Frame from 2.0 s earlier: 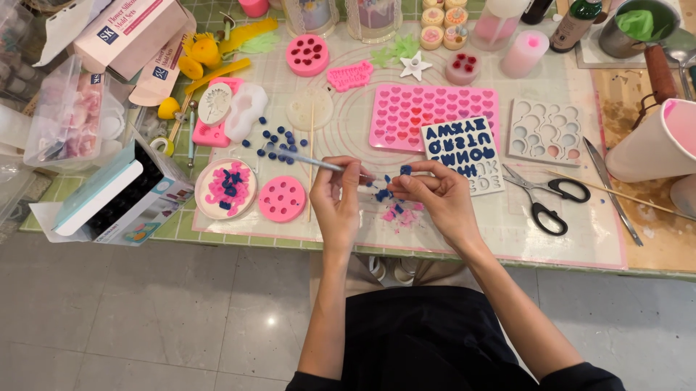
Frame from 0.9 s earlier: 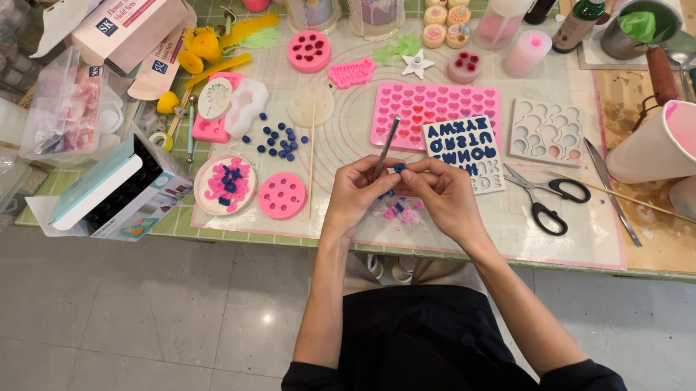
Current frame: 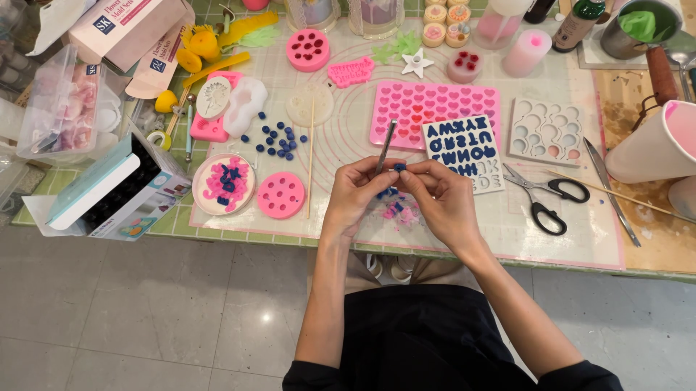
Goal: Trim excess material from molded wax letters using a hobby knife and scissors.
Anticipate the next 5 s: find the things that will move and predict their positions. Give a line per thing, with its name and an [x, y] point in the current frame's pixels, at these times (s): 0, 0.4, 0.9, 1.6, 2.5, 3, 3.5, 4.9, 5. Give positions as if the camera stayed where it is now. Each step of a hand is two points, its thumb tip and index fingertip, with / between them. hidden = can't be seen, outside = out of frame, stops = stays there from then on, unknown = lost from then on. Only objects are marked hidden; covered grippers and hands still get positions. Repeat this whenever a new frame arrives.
silver hobby knife: [384, 152] [365, 132] [359, 150] [359, 150] [359, 150] [359, 150] [348, 165] stops
blue wax letter: [399, 167] [400, 168] [396, 168] [392, 165] [404, 160] [405, 161] [414, 159] [408, 163] [408, 163]
left hand: [393, 176]/[399, 162] [373, 158]/[380, 153] [374, 160]/[370, 148] [382, 165]/[387, 164] [359, 177]/[364, 177] [406, 173]/[399, 157] [346, 169]/[340, 160] [373, 165]/[370, 156] [375, 165]/[372, 158]
right hand: [406, 177]/[401, 172] [407, 175]/[402, 172] [407, 173]/[399, 178] [396, 178]/[392, 152] [405, 172]/[405, 155] [420, 160]/[403, 162] [424, 159]/[410, 152] [416, 166]/[414, 162] [416, 167]/[413, 163]

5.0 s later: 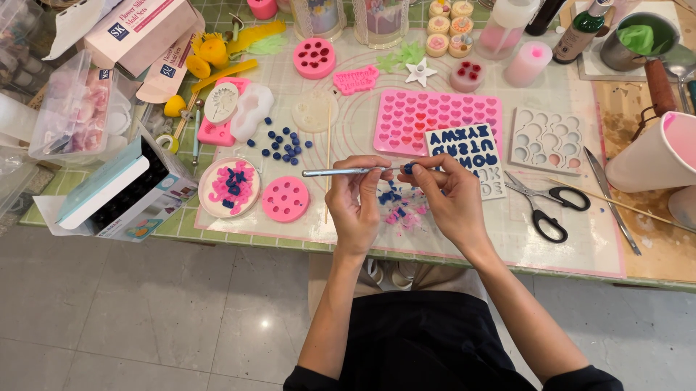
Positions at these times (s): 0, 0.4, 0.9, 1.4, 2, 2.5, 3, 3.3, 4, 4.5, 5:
silver hobby knife: [348, 171] [344, 172] [336, 170] [321, 152] [334, 170] [335, 167] [341, 138] [352, 159] [350, 167] stops
left hand: [377, 169]/[374, 162] [375, 169]/[372, 163] [365, 166]/[362, 163] [343, 158]/[338, 155] [367, 166]/[361, 161] [363, 162]/[359, 158] [351, 157]/[343, 149] [353, 168]/[343, 158] [405, 172]/[406, 163] [410, 177]/[416, 176] [410, 179]/[414, 171]

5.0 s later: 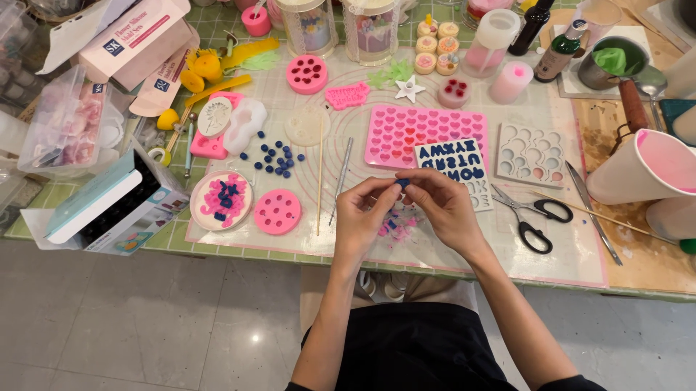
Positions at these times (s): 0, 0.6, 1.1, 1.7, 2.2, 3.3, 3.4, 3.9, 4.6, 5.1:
wooden skewer: [321, 174] [321, 174] [321, 174] [321, 174] [321, 174] [322, 167] [320, 166] [295, 220] [343, 219] [357, 227]
blue wax letter: [402, 182] [391, 183] [393, 184] [391, 183] [382, 188] [405, 180] [403, 179] [410, 177] stops
left hand: [397, 191]/[401, 183] [388, 192]/[391, 185] [387, 187]/[391, 187] [384, 189]/[391, 189] [378, 196]/[378, 194] [320, 179]/[311, 179] [320, 177]/[312, 180] [312, 195]/[320, 182] [344, 219]/[358, 214] [371, 218]/[373, 212]
right hand: [409, 190]/[399, 178] [396, 192]/[391, 177] [398, 194]/[395, 178] [402, 190]/[391, 176] [395, 192]/[382, 189] [416, 180]/[398, 178] [415, 181]/[397, 177] [421, 179]/[404, 174] stops

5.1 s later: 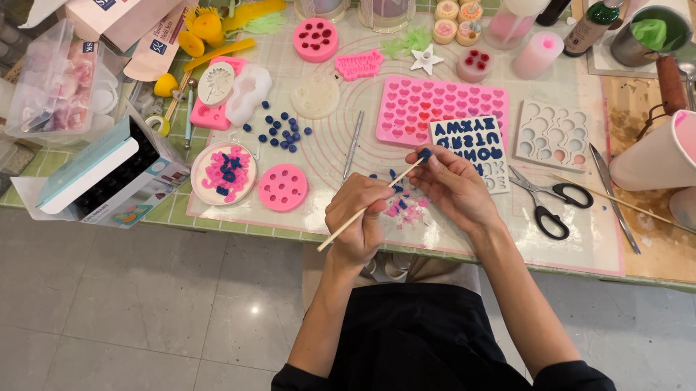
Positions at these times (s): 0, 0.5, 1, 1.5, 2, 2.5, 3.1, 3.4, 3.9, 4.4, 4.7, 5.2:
wooden skewer: [370, 205] [348, 184] [362, 188] [362, 211] [374, 219] [391, 218] [390, 203] [393, 205] [339, 161] [376, 161] stops
blue wax letter: [424, 154] [428, 154] [428, 155] [430, 153] [431, 153] [429, 157] [426, 160] [427, 159] [429, 157] [411, 161] [379, 180] [221, 164]
left hand: [386, 196]/[387, 190] [349, 179]/[368, 181] [361, 186]/[377, 188] [370, 202]/[378, 197] [390, 213]/[394, 200] [411, 206]/[405, 200] [413, 189]/[406, 191] [411, 189]/[406, 190] [341, 164]/[344, 147] [360, 169]/[365, 153] [366, 180]/[364, 174] [226, 165]/[217, 164]
right hand: [434, 158]/[418, 151] [436, 158]/[420, 152] [437, 160]/[422, 152] [441, 156]/[424, 150] [442, 157]/[426, 154] [440, 159]/[421, 154] [438, 162]/[419, 158] [437, 160]/[418, 157] [441, 156]/[426, 156] [425, 161]/[414, 163] [396, 172]/[391, 180] [521, 168]/[516, 163]

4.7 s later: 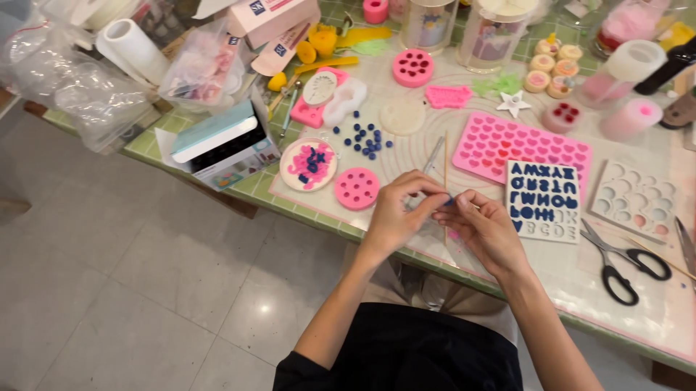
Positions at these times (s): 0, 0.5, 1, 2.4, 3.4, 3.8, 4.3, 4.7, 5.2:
silver hobby knife: [428, 165] [428, 165] [428, 165] [428, 165] [442, 137] [427, 143] [444, 141] [417, 139] [424, 176]
blue wax letter: [449, 201] [310, 157] hidden hidden hidden hidden hidden hidden hidden
blue wax letter: [514, 227] [514, 227] [514, 227] [537, 213] [488, 191] [493, 189] [454, 208] [471, 207] [480, 206]
white alphabet silicone mold: [543, 201] [543, 201] [554, 189] stops
left hand: [439, 197]/[438, 192] [313, 158]/[307, 156] [513, 202]/[522, 176] [518, 216]/[518, 167] [434, 166]/[436, 150] [446, 169]/[436, 150] [457, 173]/[446, 154] [439, 162]/[425, 150] [449, 182]/[444, 175]
right hand: [466, 198]/[459, 205] [596, 222]/[590, 217] [544, 231]/[551, 216] [550, 218]/[553, 208] [499, 197]/[485, 188] [499, 191]/[484, 187] [470, 213]/[462, 203] [478, 212]/[469, 200] [488, 209]/[477, 192]

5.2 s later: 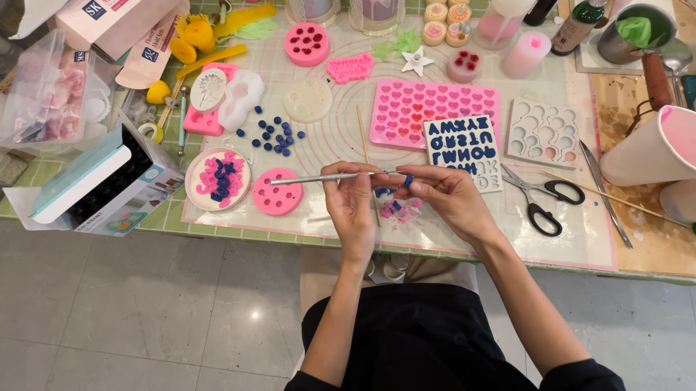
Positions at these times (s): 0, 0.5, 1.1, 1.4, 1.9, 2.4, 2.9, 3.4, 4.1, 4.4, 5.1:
silver hobby knife: [332, 177] [354, 211] [360, 205] [389, 201] [380, 202] [357, 201] [363, 214] [382, 218] [402, 225] [392, 218] [388, 207]
blue wax letter: [409, 180] [425, 169] [420, 178] [416, 172] [412, 172] [420, 172] [420, 174] [422, 178] [417, 176] stops
left hand: [362, 175]/[356, 167] [377, 187]/[386, 175] [380, 175]/[387, 159] [406, 178]/[403, 158] [406, 177]/[404, 163] [387, 175]/[383, 164] [406, 192]/[400, 186] [425, 196]/[414, 187] [434, 195]/[420, 191] [429, 191]/[416, 186] [423, 181]/[413, 182]
right hand: [412, 186]/[400, 171] [434, 170]/[421, 178] [431, 178]/[420, 182] [421, 182]/[410, 173] [422, 179]/[410, 172] [431, 178]/[413, 170] [435, 177]/[417, 173] [434, 175]/[417, 172] [429, 180]/[411, 177] [428, 179]/[412, 171] [417, 185]/[415, 162]

